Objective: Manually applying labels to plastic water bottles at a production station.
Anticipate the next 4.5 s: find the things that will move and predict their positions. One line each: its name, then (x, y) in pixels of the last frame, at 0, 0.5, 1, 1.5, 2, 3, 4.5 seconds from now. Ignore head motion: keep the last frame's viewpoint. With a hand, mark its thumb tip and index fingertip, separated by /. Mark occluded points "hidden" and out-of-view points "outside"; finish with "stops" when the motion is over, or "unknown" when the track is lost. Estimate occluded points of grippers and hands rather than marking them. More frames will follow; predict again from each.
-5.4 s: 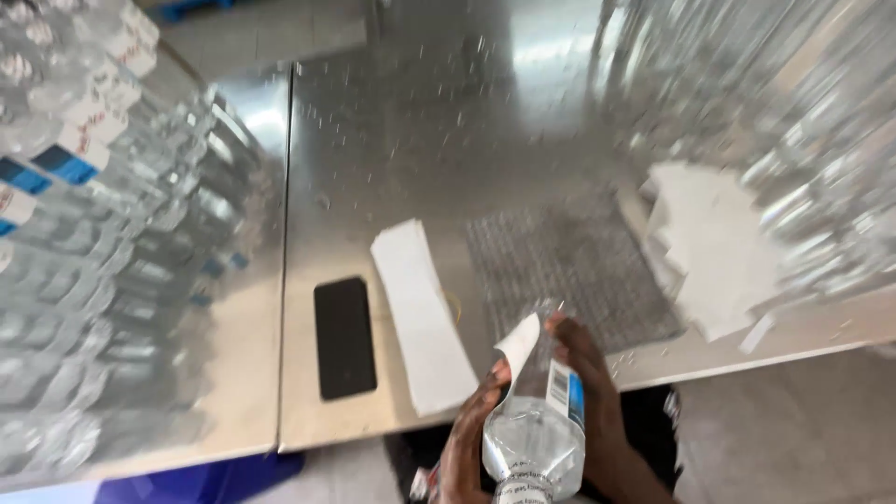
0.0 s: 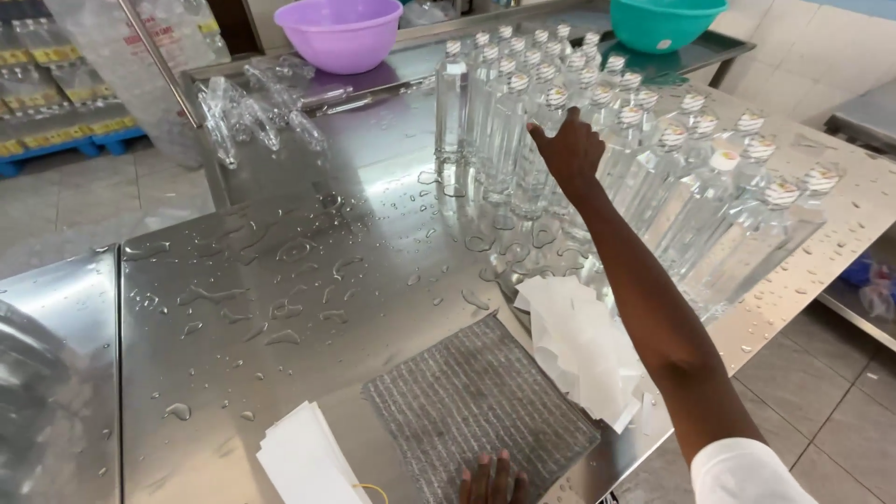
clear plastic water bottle: (540, 154) (545, 182) (563, 370) (514, 414) (463, 458) (478, 436) (494, 436)
left hand: (536, 487)/(519, 468) outside/(522, 495) outside outside outside outside outside
right hand: (529, 123)/(568, 122) (530, 159)/(572, 131) (509, 308)/(507, 280) (469, 328)/(474, 338) (427, 461)/(439, 372) (460, 441)/(457, 363) outside

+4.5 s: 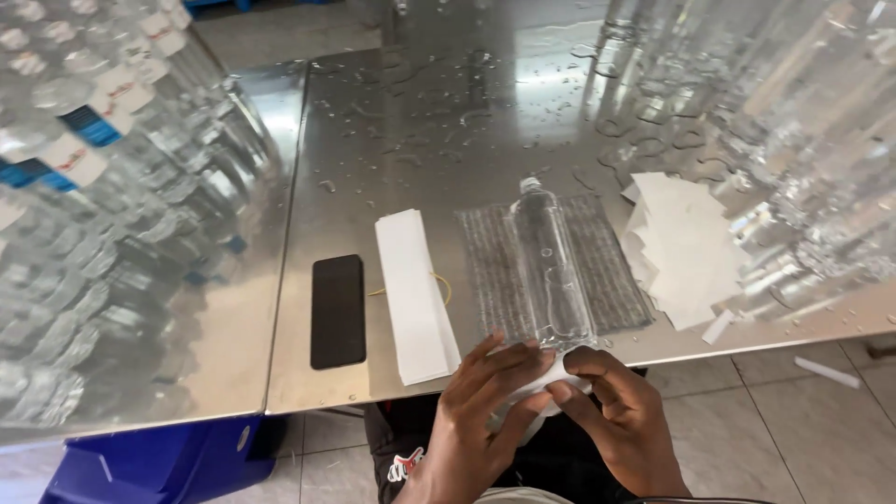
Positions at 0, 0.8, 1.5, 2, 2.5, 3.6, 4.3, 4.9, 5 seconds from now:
blue and white Park&Go label: (543, 385) (587, 370) (782, 376) (767, 343) (721, 341) (729, 350) (813, 347) outside outside
white label backing paper: hidden hidden hidden (718, 344) (694, 340) (628, 304) (626, 316) (695, 165) (706, 175)
left hand: (543, 395)/(550, 363) (520, 301)/(530, 329) (704, 199)/(681, 177) (784, 419)/(810, 384) (714, 404)/(717, 365) (622, 387)/(662, 298) (629, 281)/(683, 294) (728, 185)/(693, 186) (702, 181)/(661, 171)
right hand: (558, 391)/(557, 377) (623, 394)/(607, 355) (812, 379)/(807, 370) (858, 405)/(825, 394) (745, 389)/(727, 361) (812, 392)/(781, 330) outside outside outside

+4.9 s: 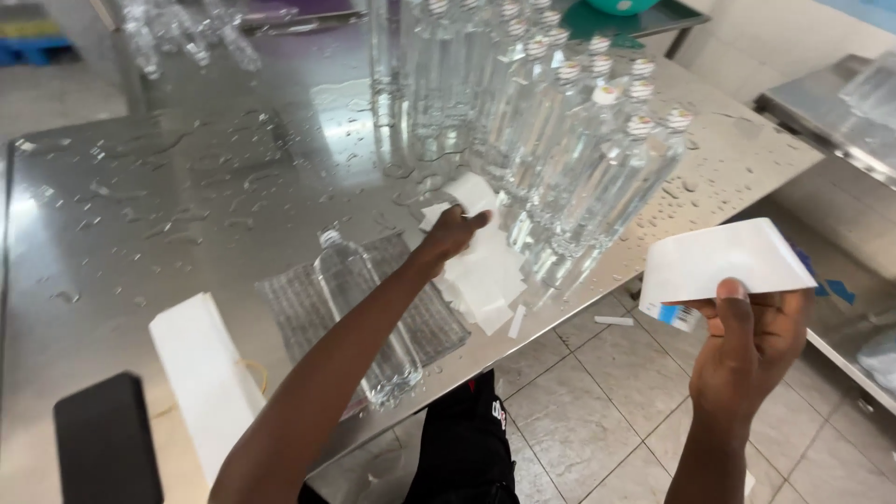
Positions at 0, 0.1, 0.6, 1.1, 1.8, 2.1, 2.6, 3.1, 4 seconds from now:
clear plastic water bottle: (364, 316) (364, 316) (364, 316) (364, 316) (364, 316) (364, 316) (364, 316) (364, 316) (371, 293)
blue and white Park&Go label: (721, 263) (703, 266) (424, 313) (306, 324) (376, 276) (363, 271) (367, 272) (370, 272) (389, 263)
white label backing paper: (470, 196) (481, 203) (532, 239) stops
left hand: (491, 210)/(472, 215) (473, 211)/(444, 207) (429, 396)/(402, 316) (274, 376)/(272, 402) (312, 290)/(312, 292) (304, 277)/(311, 286) (316, 290)/(295, 339) (315, 281)/(308, 294) (321, 266)/(312, 259)
right hand: (732, 285)/(759, 255) (707, 285)/(748, 255) (414, 370)/(411, 330) (377, 410)/(351, 408) (400, 282)/(402, 265) (385, 272)/(389, 258) (392, 270)/(401, 257) (392, 271)/(401, 260) (404, 270)/(406, 259)

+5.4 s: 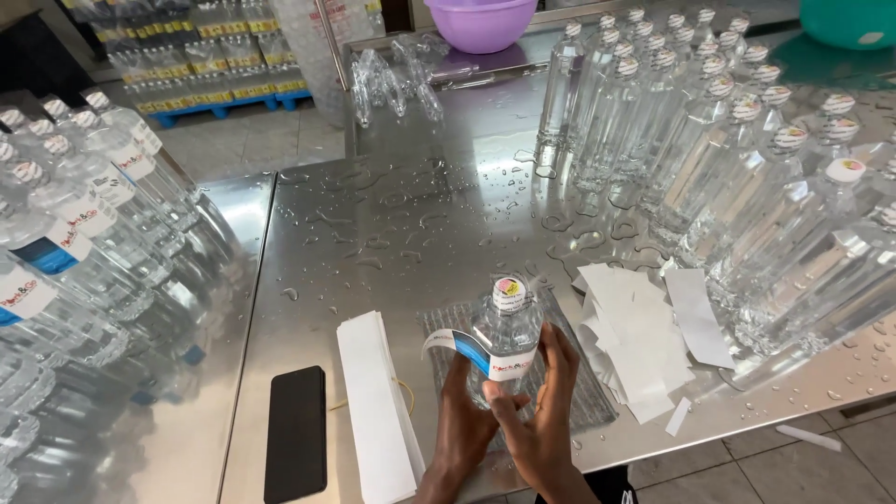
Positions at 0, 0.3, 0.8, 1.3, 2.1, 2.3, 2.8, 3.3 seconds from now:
clear plastic water bottle: (504, 347) (504, 347) (524, 345) (529, 342) (512, 488) (501, 495) (503, 499) (502, 445)
blue and white Park&Go label: (493, 358) (483, 359) (484, 359) (500, 358) (526, 467) (520, 470) (529, 474) (508, 391)
left hand: (528, 397)/(486, 335) (516, 395)/(488, 340) (519, 399)/(480, 330) (481, 440)/(462, 395) outside/(504, 476) outside/(506, 466) outside/(538, 480) (512, 483)/(510, 361)
right hand: (494, 388)/(548, 327) (476, 378)/(533, 294) (497, 371)/(508, 274) (498, 399)/(513, 388) (517, 472)/(506, 420) (500, 476)/(503, 420) (507, 481)/(500, 416) (500, 430)/(503, 368)

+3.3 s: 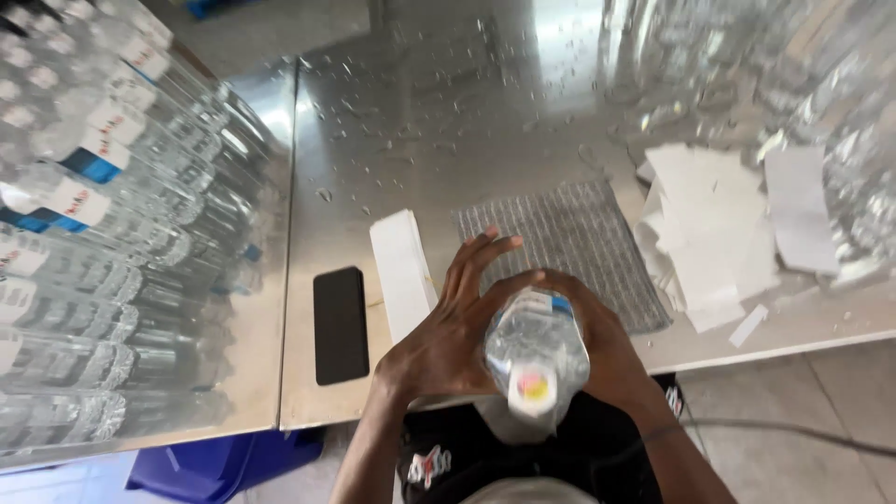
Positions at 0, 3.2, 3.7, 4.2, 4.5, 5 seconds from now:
clear plastic water bottle: hidden outside outside (651, 131) (650, 262) (615, 261)
right hand: (531, 339)/(538, 276) outside outside (641, 156)/(662, 122) (632, 275)/(671, 252) (585, 277)/(636, 216)

